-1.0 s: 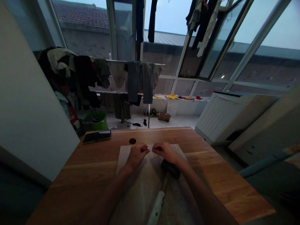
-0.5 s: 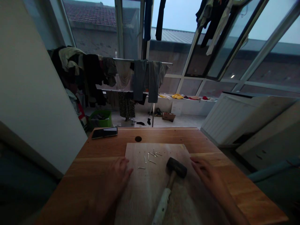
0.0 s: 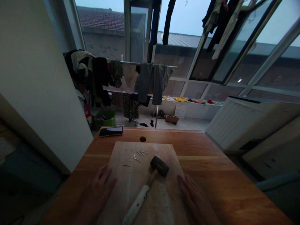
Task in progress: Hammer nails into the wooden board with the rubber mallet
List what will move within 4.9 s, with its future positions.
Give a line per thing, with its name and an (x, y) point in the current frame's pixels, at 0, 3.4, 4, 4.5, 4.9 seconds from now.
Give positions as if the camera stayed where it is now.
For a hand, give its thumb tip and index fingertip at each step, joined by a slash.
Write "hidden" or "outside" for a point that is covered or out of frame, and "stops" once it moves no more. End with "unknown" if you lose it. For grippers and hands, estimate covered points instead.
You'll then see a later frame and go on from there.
rubber mallet with white handle: (150, 181) hidden (206, 169) (207, 171) (203, 172)
left hand: (111, 178)/(114, 172) (186, 153)/(189, 153) (188, 154)/(189, 155) (188, 155)/(187, 151) (167, 143)/(165, 140)

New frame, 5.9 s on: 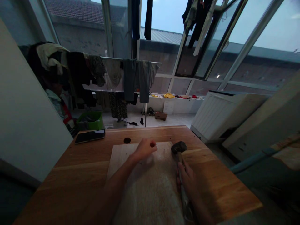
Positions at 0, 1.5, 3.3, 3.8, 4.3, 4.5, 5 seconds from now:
rubber mallet with white handle: (180, 165) hidden (162, 161) (169, 172) stops
left hand: (154, 148)/(155, 148) (158, 152)/(161, 144) (152, 153)/(155, 152) (147, 158)/(148, 154) (144, 154)/(145, 155) (144, 151)/(145, 154) (146, 153)/(147, 155)

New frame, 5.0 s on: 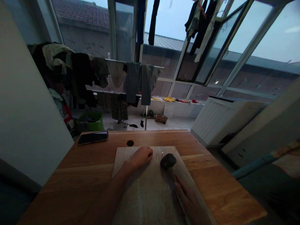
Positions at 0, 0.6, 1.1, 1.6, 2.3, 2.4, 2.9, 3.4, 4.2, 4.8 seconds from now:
rubber mallet with white handle: (174, 178) (167, 167) (162, 166) (168, 175) stops
left hand: (150, 156)/(151, 159) (150, 155)/(151, 156) (149, 157)/(151, 156) (139, 163)/(139, 162) (141, 158)/(143, 158) (142, 157)/(145, 157) (142, 154)/(146, 154) stops
right hand: (175, 182)/(172, 176) (168, 170)/(163, 166) (162, 168)/(159, 162) (169, 178)/(166, 171) stops

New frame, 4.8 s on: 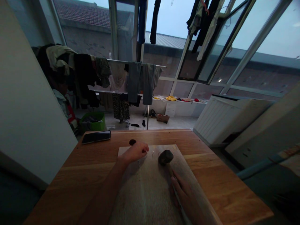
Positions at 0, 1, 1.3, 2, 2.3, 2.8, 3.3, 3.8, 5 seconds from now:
rubber mallet with white handle: (172, 174) (157, 163) (157, 164) (165, 177) (165, 177) (165, 177) (157, 169) (155, 169) (158, 177)
left hand: (144, 153)/(147, 153) (147, 156)/(148, 153) (147, 156)/(150, 147) (134, 159)/(135, 159) (136, 156)/(138, 158) (141, 155)/(144, 156) (142, 155)/(143, 156) (141, 157)/(142, 152) (137, 153)/(139, 152)
right hand: (172, 176)/(167, 170) (157, 166)/(154, 158) (157, 167)/(154, 160) (165, 182)/(163, 171) (165, 180)/(161, 170) (165, 181)/(161, 171) (157, 172)/(154, 164) (155, 172)/(151, 163) (159, 179)/(155, 170)

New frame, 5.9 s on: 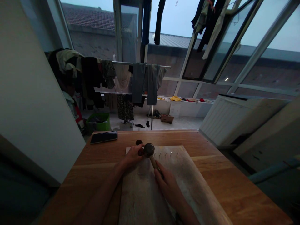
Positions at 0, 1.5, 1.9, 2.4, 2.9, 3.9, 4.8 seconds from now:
rubber mallet with white handle: (155, 166) (164, 179) (164, 179) (161, 175) (149, 165) (167, 179) (167, 179)
pale wooden board: (160, 183) (160, 183) (160, 183) (160, 183) (160, 183) (162, 186) (208, 179)
left hand: (145, 156)/(146, 151) (137, 157)/(138, 160) (138, 157)/(139, 159) (139, 157)/(140, 157) (140, 157)/(141, 157) (131, 167)/(128, 157) (196, 190)/(189, 174)
right hand: (154, 169)/(151, 161) (164, 182)/(160, 172) (164, 182)/(161, 172) (161, 177)/(156, 168) (149, 167)/(145, 160) (193, 194)/(189, 190) (257, 203)/(247, 190)

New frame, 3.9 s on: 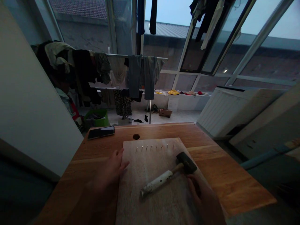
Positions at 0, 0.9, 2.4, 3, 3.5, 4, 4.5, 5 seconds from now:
pale wooden board: (158, 176) (202, 168) (152, 175) stops
left hand: (128, 161)/(126, 151) (190, 178)/(184, 164) unknown
right hand: (187, 182)/(184, 178) (247, 187)/(238, 176) (195, 180)/(189, 176) (178, 217)/(176, 222) (213, 212)/(215, 216) (167, 142)/(165, 137) (161, 144)/(160, 145) (159, 146)/(156, 145)

